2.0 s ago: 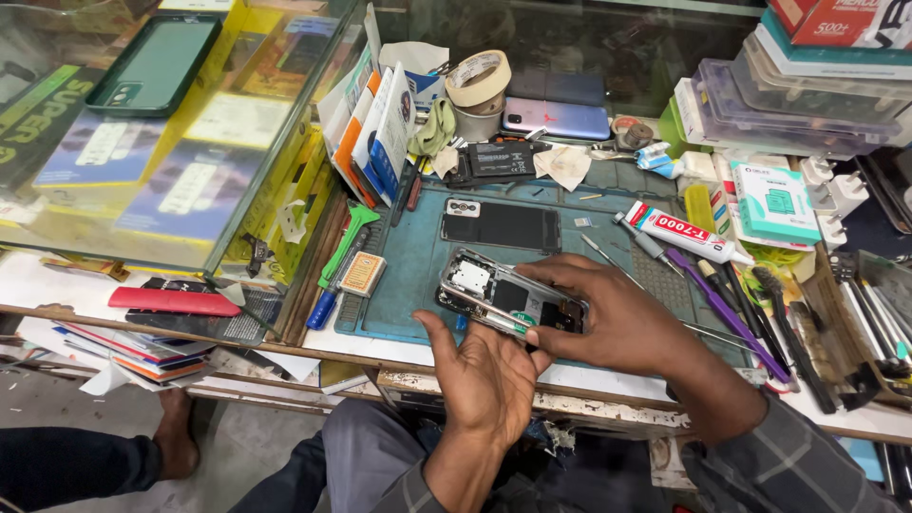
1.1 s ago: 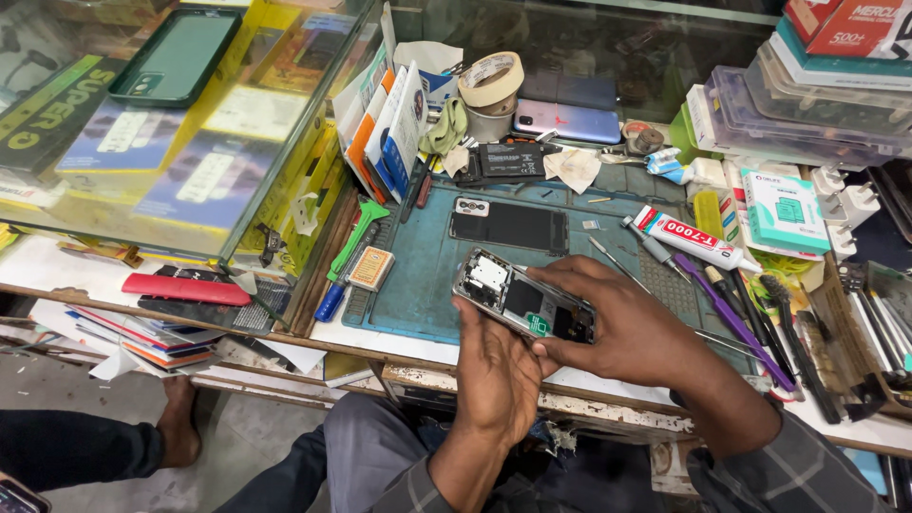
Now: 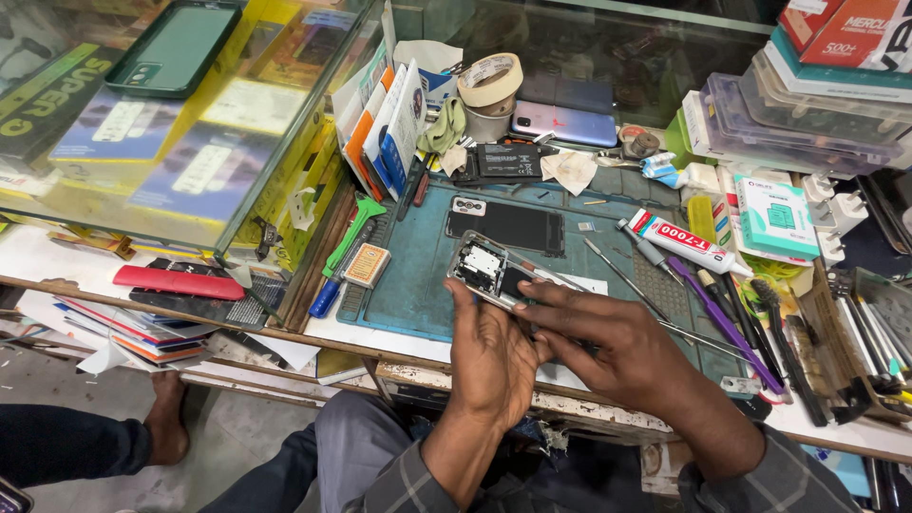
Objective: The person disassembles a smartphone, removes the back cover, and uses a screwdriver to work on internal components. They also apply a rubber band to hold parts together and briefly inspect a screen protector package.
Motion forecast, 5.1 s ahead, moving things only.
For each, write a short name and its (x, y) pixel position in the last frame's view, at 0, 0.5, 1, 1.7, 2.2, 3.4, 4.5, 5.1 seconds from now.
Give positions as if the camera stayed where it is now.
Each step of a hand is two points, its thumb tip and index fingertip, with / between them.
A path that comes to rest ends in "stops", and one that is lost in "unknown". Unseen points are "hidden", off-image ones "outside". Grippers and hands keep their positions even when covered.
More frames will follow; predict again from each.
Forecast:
opened smartphone with silver frame: (513, 284) (509, 270) (530, 282) (530, 276) (537, 273) (541, 267) (535, 293) (532, 290)
left hand: (441, 282)/(538, 261) (482, 277)/(521, 255) (492, 273)/(536, 245) (494, 276)/(526, 245) (517, 281)/(536, 278) (525, 268)/(541, 273) (490, 305)/(481, 275) (486, 309)/(470, 290)
right hand: (548, 347)/(522, 310) (545, 344)/(527, 298) (590, 328)/(591, 262) (586, 340)/(594, 268) (598, 330)/(602, 259) (601, 316)/(593, 273) (591, 316)/(581, 280) (581, 293)/(570, 285)

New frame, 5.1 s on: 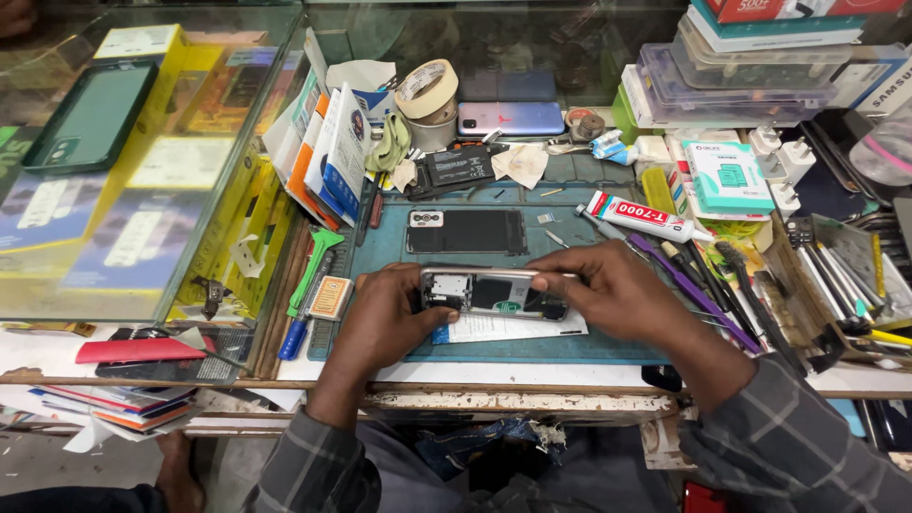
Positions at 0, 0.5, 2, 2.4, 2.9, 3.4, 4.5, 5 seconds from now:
opened smartphone with silver frame: (493, 292) (489, 253) outside outside (587, 500) outside outside outside
left hand: (450, 320)/(431, 304) (438, 262)/(447, 244) (532, 512)/(538, 504) outside outside/(578, 482) outside outside outside/(551, 512)
right hand: (541, 287)/(531, 279) (550, 252)/(527, 249) (590, 490)/(563, 473) (574, 509)/(590, 502) (627, 472)/(613, 450) outside outside outside

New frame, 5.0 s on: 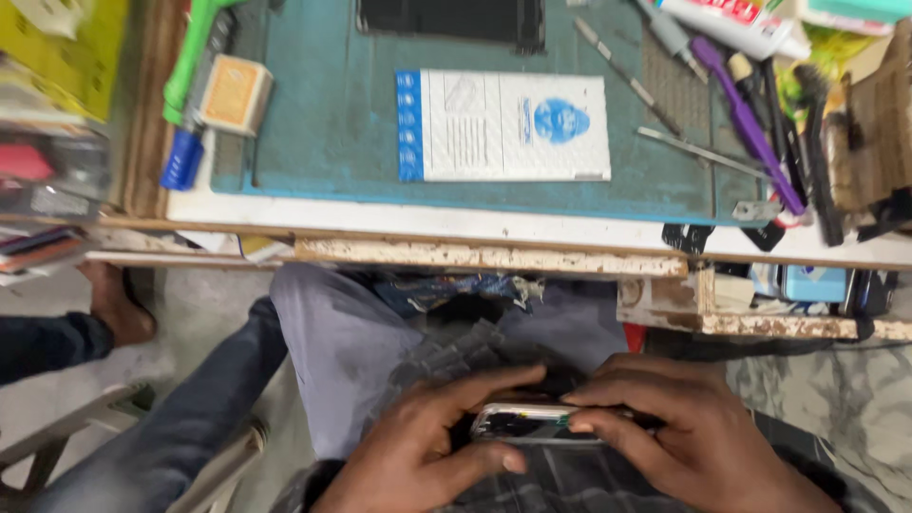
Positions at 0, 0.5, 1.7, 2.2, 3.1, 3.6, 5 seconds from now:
opened smartphone with silver frame: (549, 423) (508, 445) (594, 430) (608, 453) (597, 466) (595, 466) (506, 353)
left hand: (514, 463)/(528, 388) (504, 460)/(514, 431) (561, 433)/(581, 398) (602, 465)/(608, 436) (568, 483)/(563, 452) (536, 480)/(556, 443) (334, 354)/(459, 257)
right hand: (588, 426)/(575, 408) (555, 459)/(551, 425) (652, 410)/(636, 381) (638, 454)/(603, 416) (609, 481)/(593, 453) (633, 492)/(589, 446) (509, 419)/(549, 286)

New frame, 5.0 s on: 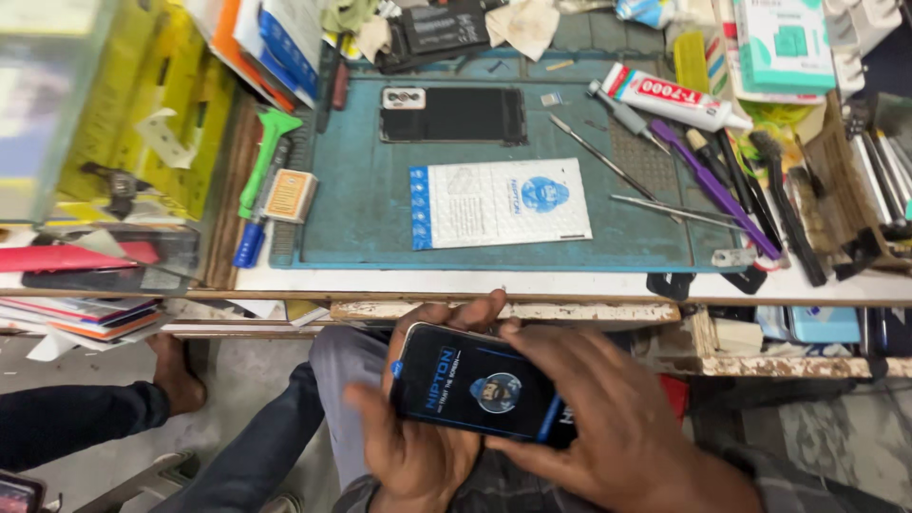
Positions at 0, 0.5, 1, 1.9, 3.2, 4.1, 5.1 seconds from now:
opened smartphone with silver frame: (487, 389) (475, 392) (468, 375) (472, 333) (470, 323) (493, 314) (502, 306)
left hand: (348, 394)/(444, 313) (359, 357)/(428, 327) (365, 329)/(432, 302) (392, 291)/(436, 247) (334, 271)/(444, 237) (372, 258)/(433, 229) (468, 313)/(453, 308)
right hand: (500, 451)/(519, 331) (491, 450)/(506, 345) (481, 438)/(500, 321) (482, 400)/(502, 275) (479, 389)/(506, 265) (492, 367)/(534, 263) (500, 360)/(543, 264)

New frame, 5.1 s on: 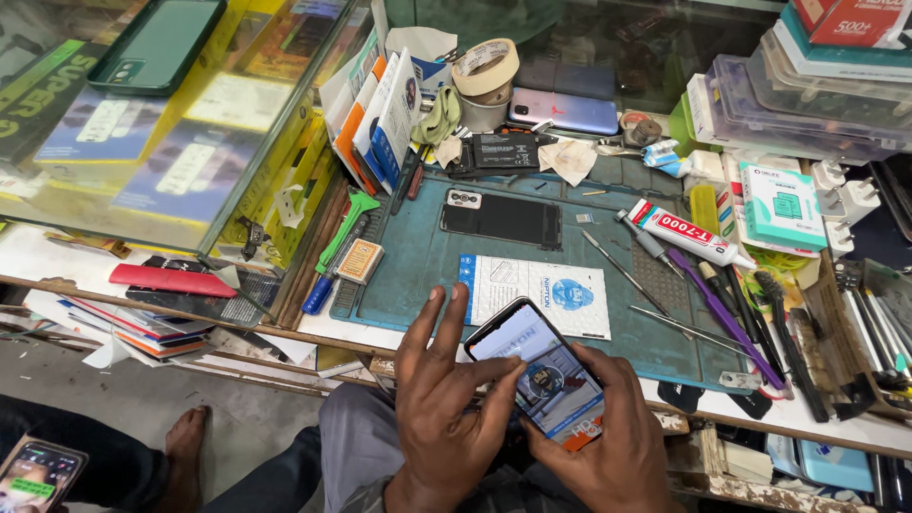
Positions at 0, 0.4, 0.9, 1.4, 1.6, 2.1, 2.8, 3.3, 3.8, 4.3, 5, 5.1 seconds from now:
opened smartphone with silver frame: (540, 376) (538, 376) (539, 377) (544, 350) (546, 300) (518, 281) (539, 306) (549, 307) (512, 294) (492, 294) (469, 294) (477, 295)
left hand: (517, 368)/(506, 361) (521, 376)/(513, 371) (488, 375)/(456, 325) (493, 308)/(500, 300) (496, 270)/(503, 255) (470, 286)/(485, 274) (465, 301)/(480, 277) (517, 341)/(514, 267) (490, 331)/(488, 254) (472, 306)/(474, 247) (482, 319)/(474, 256) (488, 331)/(479, 261)
right hand: (530, 427)/(582, 345) (530, 429)/(582, 347) (528, 429)/(580, 345) (558, 400)/(575, 312) (591, 326)/(587, 307) (575, 306)/(562, 288) (606, 512)/(595, 488) (705, 367)/(691, 343) (678, 336)/(677, 316) (418, 274)/(423, 261) (413, 303)/(420, 293) (414, 302)/(422, 293)

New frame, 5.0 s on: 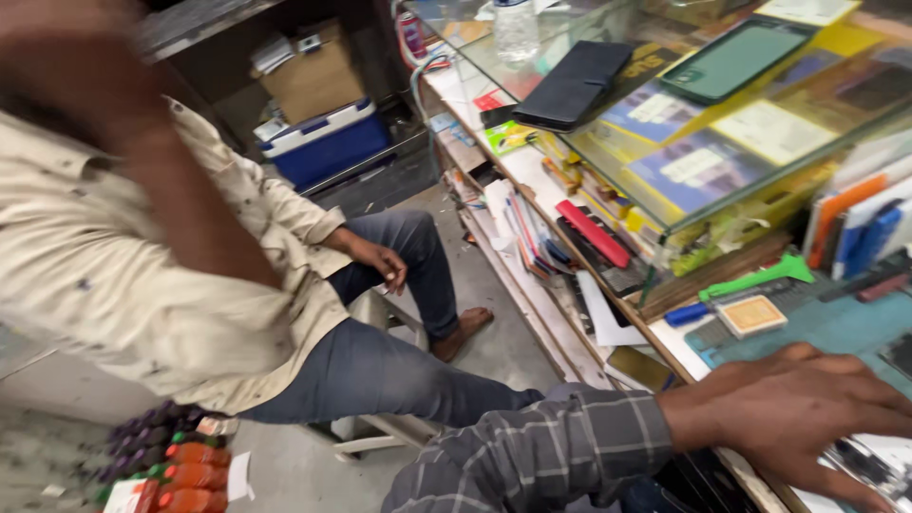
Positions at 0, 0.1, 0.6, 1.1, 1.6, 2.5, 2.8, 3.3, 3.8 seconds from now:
opened smartphone with silver frame: (872, 467) (895, 481) (640, 372) (759, 404) outside outside outside outside outside
left hand: (869, 508)/outside outside (642, 401)/(646, 333) (748, 418)/(783, 355) outside outside outside outside outside
right hand: (756, 404)/(769, 402) (763, 407)/(777, 405) outside unknown

